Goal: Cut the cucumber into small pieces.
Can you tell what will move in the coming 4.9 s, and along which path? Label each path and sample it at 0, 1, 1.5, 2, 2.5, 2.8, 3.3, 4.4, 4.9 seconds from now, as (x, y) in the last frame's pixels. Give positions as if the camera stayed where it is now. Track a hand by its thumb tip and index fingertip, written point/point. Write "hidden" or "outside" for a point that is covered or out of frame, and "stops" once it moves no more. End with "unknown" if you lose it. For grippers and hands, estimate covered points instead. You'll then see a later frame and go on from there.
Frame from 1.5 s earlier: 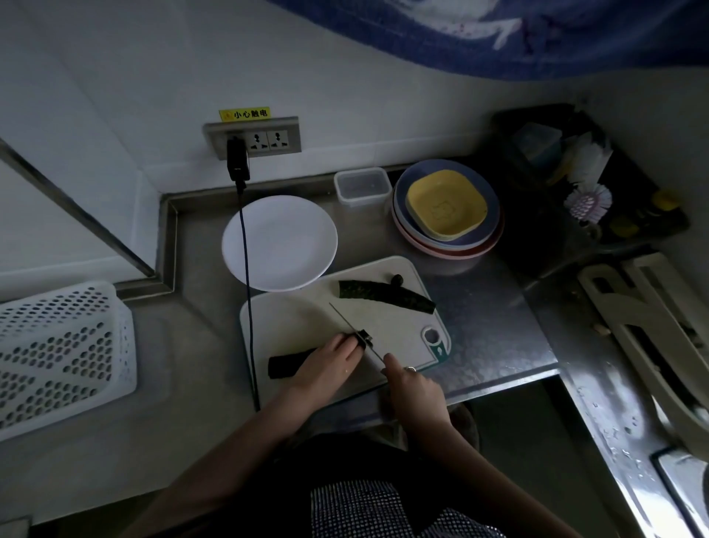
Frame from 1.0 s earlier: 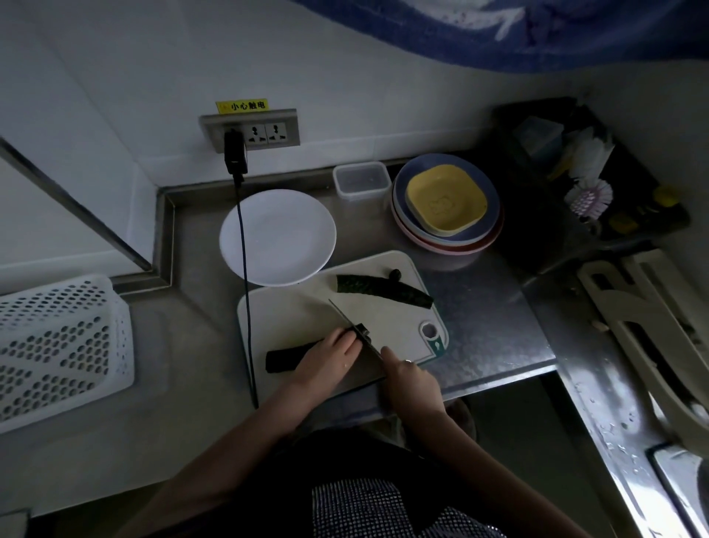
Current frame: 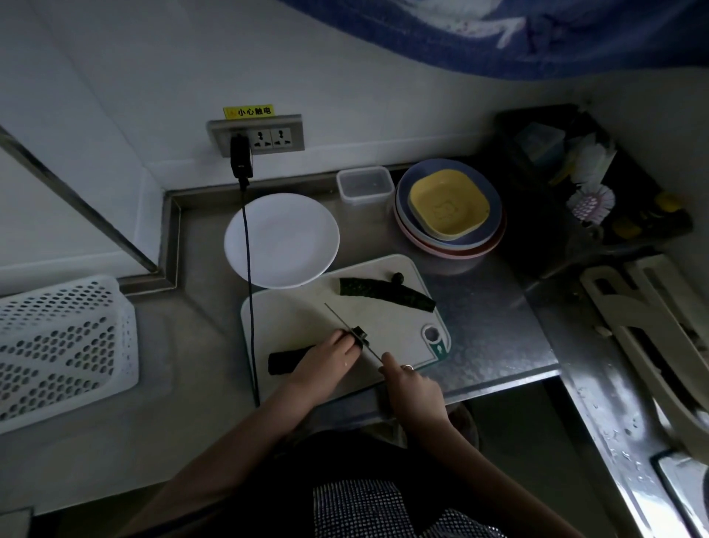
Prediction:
small dark cucumber chunk: (359, 332) (359, 322) (353, 329) (353, 328) (352, 326) (351, 329) (351, 328) (364, 308) (364, 308)
left hand: (333, 375)/(353, 348) (335, 374)/(354, 347) (341, 359)/(353, 348) (335, 367)/(348, 351) (330, 367)/(348, 349) (329, 372)/(347, 349) (330, 369)/(346, 351) (334, 362)/(345, 347) (330, 371)/(344, 350)

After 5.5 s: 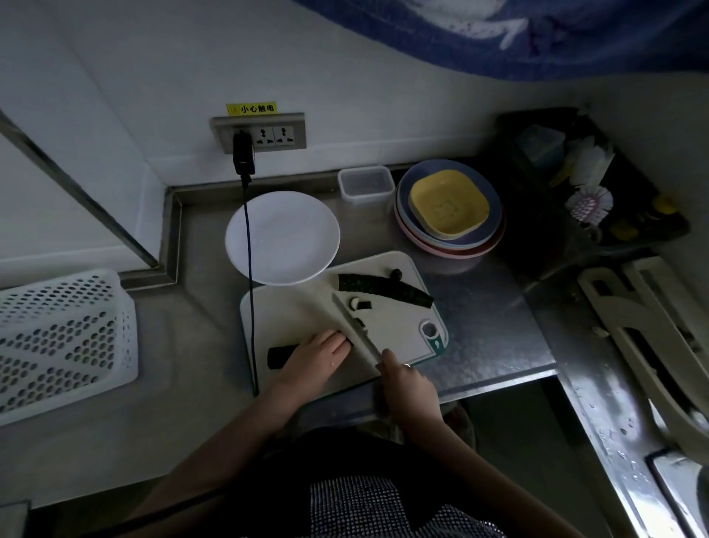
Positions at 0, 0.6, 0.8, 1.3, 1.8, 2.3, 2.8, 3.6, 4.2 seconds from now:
kitchen knife: (364, 338) (354, 344) (353, 345) (352, 346) (362, 338) (353, 349) stops
left hand: (331, 359)/(344, 349) (320, 377)/(341, 349) (320, 376)/(341, 348) (325, 370)/(340, 351) (326, 357)/(338, 350) (321, 367)/(339, 349) (327, 358)/(337, 349) stops
right hand: (381, 366)/(384, 362) (369, 368)/(375, 364) (368, 369)/(374, 364) (378, 376)/(373, 363) (381, 368)/(381, 363) (369, 373)/(374, 371) (369, 375)/(373, 366) (381, 379)/(372, 364) (366, 371)/(372, 366)

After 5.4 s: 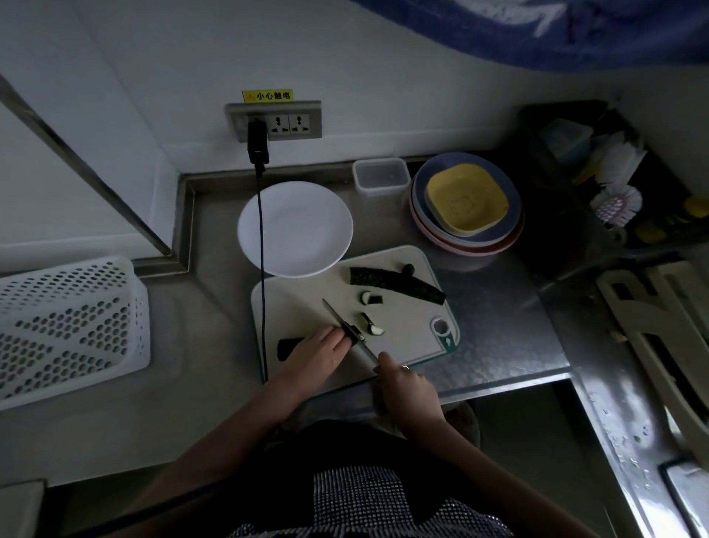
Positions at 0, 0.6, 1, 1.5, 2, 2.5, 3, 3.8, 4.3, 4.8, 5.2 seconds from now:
kitchen knife: (361, 344) (373, 338) (361, 346) (360, 346) (358, 345) (373, 337) (358, 347) (376, 336) (359, 346) stops
half-moon cucumber piece: (376, 329) (377, 332) (387, 339) stops
left hand: (334, 354)/(345, 342) (332, 353)/(343, 346) (332, 353)/(343, 344) (331, 354)/(344, 343) (333, 352)/(343, 346) (333, 354)/(341, 348) (330, 353)/(340, 345) (327, 354)/(335, 349) (318, 370)/(337, 350) (316, 376)/(337, 353) (320, 371)/(335, 353)

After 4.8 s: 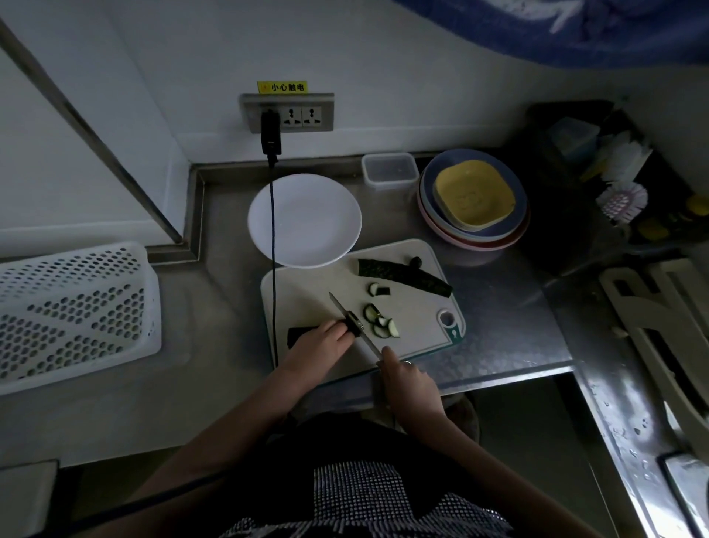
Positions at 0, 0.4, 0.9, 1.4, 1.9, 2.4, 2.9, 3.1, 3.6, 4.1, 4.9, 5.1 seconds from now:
kitchen knife: (364, 336) (365, 337) (365, 335) (359, 336) (361, 337) (373, 326) (386, 326) (381, 330) (388, 332) (386, 331) (379, 324) (370, 321)
dark green cucumber half: (316, 335) (315, 334) (315, 335) (314, 335) (314, 335) (315, 335) hidden hidden hidden (336, 337) (336, 337) (324, 334)
thin cucumber slice: hidden hidden hidden hidden (341, 318) (338, 306) hidden hidden hidden hidden (341, 299) (341, 299)
left hand: (325, 364)/(346, 343) (328, 360)/(343, 343) (329, 361)/(349, 338) (331, 361)/(347, 341) (328, 362)/(344, 345) (344, 345)/(348, 332) (361, 328)/(371, 304) (376, 327)/(369, 316) (387, 318)/(367, 326) (374, 304)/(354, 316) (339, 288)/(341, 286) (338, 344)/(339, 331)
right hand: (384, 367)/(385, 361) (390, 370)/(384, 358) (380, 359)/(387, 360) (377, 363)/(379, 355) (388, 370)/(382, 356) (385, 354)/(392, 355) (395, 351)/(400, 353) (394, 355)/(398, 349) (408, 363)/(402, 346) (413, 365)/(404, 345) (392, 352)/(398, 350) (383, 350)/(390, 350)

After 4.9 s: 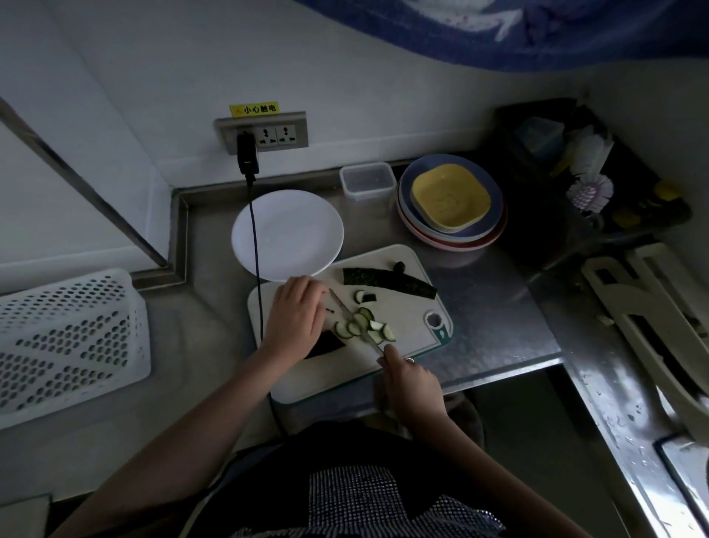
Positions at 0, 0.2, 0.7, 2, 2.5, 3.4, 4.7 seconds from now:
kitchen knife: (364, 331) (356, 329) (342, 341) (345, 342) (341, 341) (338, 341) (350, 336)
dark green cucumber half: (321, 345) (311, 345) (303, 346) stops
left hand: (321, 298)/(323, 296) (326, 353)/(326, 341) (321, 359)/(333, 342) (318, 354)/(330, 343) (318, 357)/(330, 347) (315, 357)/(328, 344) (309, 368)/(321, 350)
right hand: (379, 358)/(386, 355) (370, 357)/(377, 356) (358, 367)/(365, 360) (369, 370)/(368, 360) (354, 367)/(363, 366) (367, 372)/(363, 361) (371, 367)/(369, 359)

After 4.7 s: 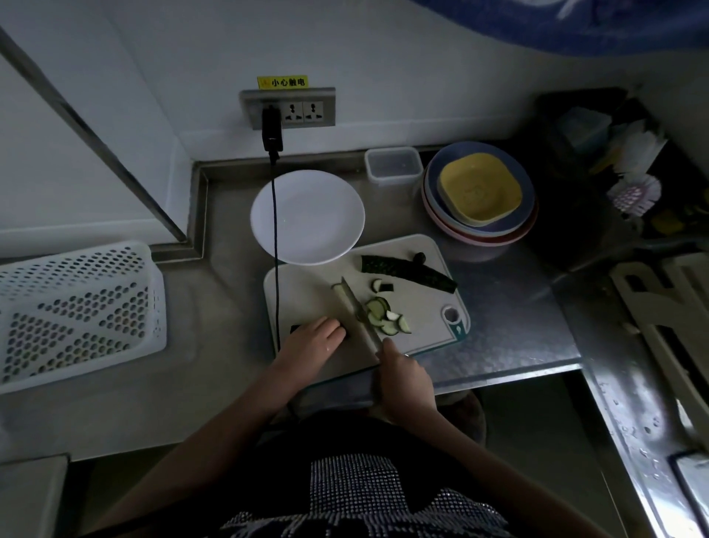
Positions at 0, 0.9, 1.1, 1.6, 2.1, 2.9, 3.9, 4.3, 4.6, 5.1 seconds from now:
kitchen knife: (366, 325) (349, 329) (349, 330) (360, 325) (347, 330) (343, 330) (343, 333) (345, 335) (349, 327) (346, 336)
right hand: (385, 358)/(384, 350) (363, 357)/(369, 352) (368, 360)/(369, 353) (379, 353)/(381, 349) (362, 355)/(370, 352) (372, 360)/(367, 349) (360, 357)/(366, 350) (375, 363)/(369, 352) (368, 354)/(371, 344) (368, 364)/(371, 358)

